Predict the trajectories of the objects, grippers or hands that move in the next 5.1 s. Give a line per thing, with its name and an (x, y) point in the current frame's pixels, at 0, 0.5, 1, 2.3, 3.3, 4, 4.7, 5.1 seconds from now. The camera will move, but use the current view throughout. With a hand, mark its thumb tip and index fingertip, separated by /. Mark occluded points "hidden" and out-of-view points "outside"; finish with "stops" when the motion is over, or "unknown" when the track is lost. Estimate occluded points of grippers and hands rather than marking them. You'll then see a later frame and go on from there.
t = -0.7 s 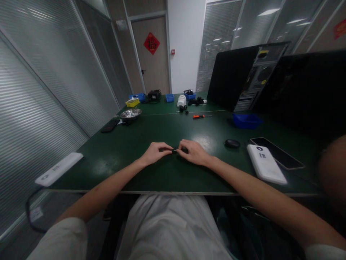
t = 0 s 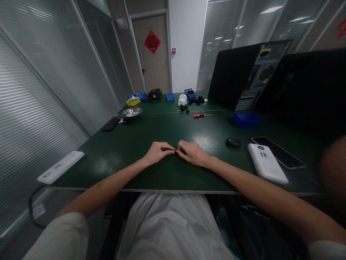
small black plastic part: hidden hidden hidden hidden hidden (153, 137) (175, 150) (175, 149)
left hand: (174, 153)/(176, 151) (173, 148)/(174, 147) (172, 151)/(175, 148) (105, 137)/(106, 134) (106, 136)/(105, 136) (151, 138)/(153, 137) (173, 151)/(174, 148) (172, 150)/(175, 148)

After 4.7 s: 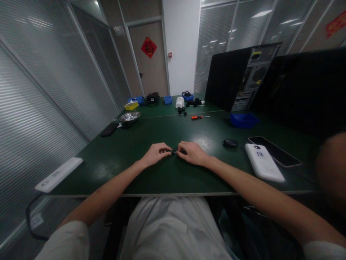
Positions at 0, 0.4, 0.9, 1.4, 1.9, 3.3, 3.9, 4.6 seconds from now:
left hand: (171, 154)/(173, 151) (170, 153)/(173, 151) (172, 154)/(174, 152) (172, 153)/(174, 152) (171, 149)/(173, 149) (103, 144)/(102, 142) (101, 142)/(100, 142) (100, 142)/(100, 142)

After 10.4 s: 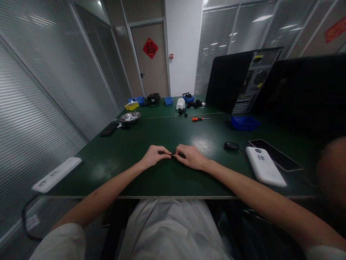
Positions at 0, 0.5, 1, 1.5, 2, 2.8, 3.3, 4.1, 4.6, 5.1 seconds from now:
small black plastic part: (172, 156) (172, 155) (171, 156) (172, 155) (103, 144) hidden hidden hidden hidden hidden
left hand: (171, 158)/(172, 155) (171, 154)/(172, 155) (171, 154)/(174, 153) (170, 156)/(173, 154) (105, 144)/(106, 141) (100, 143)/(100, 141) (101, 143)/(100, 142) (109, 141)/(108, 141) (173, 160)/(173, 158) (171, 159)/(173, 156)

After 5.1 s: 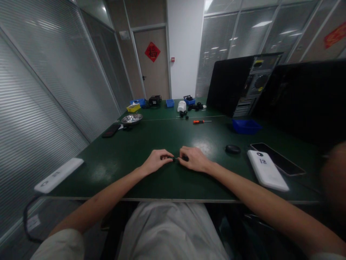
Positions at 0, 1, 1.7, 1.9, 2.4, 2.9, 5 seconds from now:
small black plastic part: (175, 160) (175, 161) (172, 159) (172, 158) (174, 158) (148, 145) hidden
left hand: (172, 161)/(174, 158) (173, 161)/(175, 159) (174, 157)/(175, 155) (173, 154)/(175, 154) (173, 160)/(176, 158) (148, 147)/(151, 143) (102, 144)/(101, 144)

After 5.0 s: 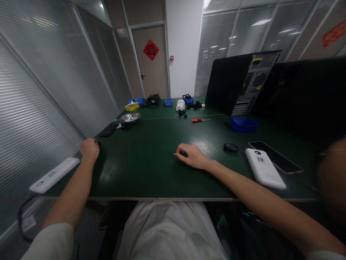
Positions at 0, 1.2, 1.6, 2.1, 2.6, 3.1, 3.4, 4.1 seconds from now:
left hand: (99, 143)/(98, 143) (171, 159)/(171, 155) (170, 159)/(172, 156) (170, 158)/(172, 156) (172, 159)/(174, 157) (170, 152)/(172, 153) (169, 153)/(172, 154) (167, 156)/(171, 154)

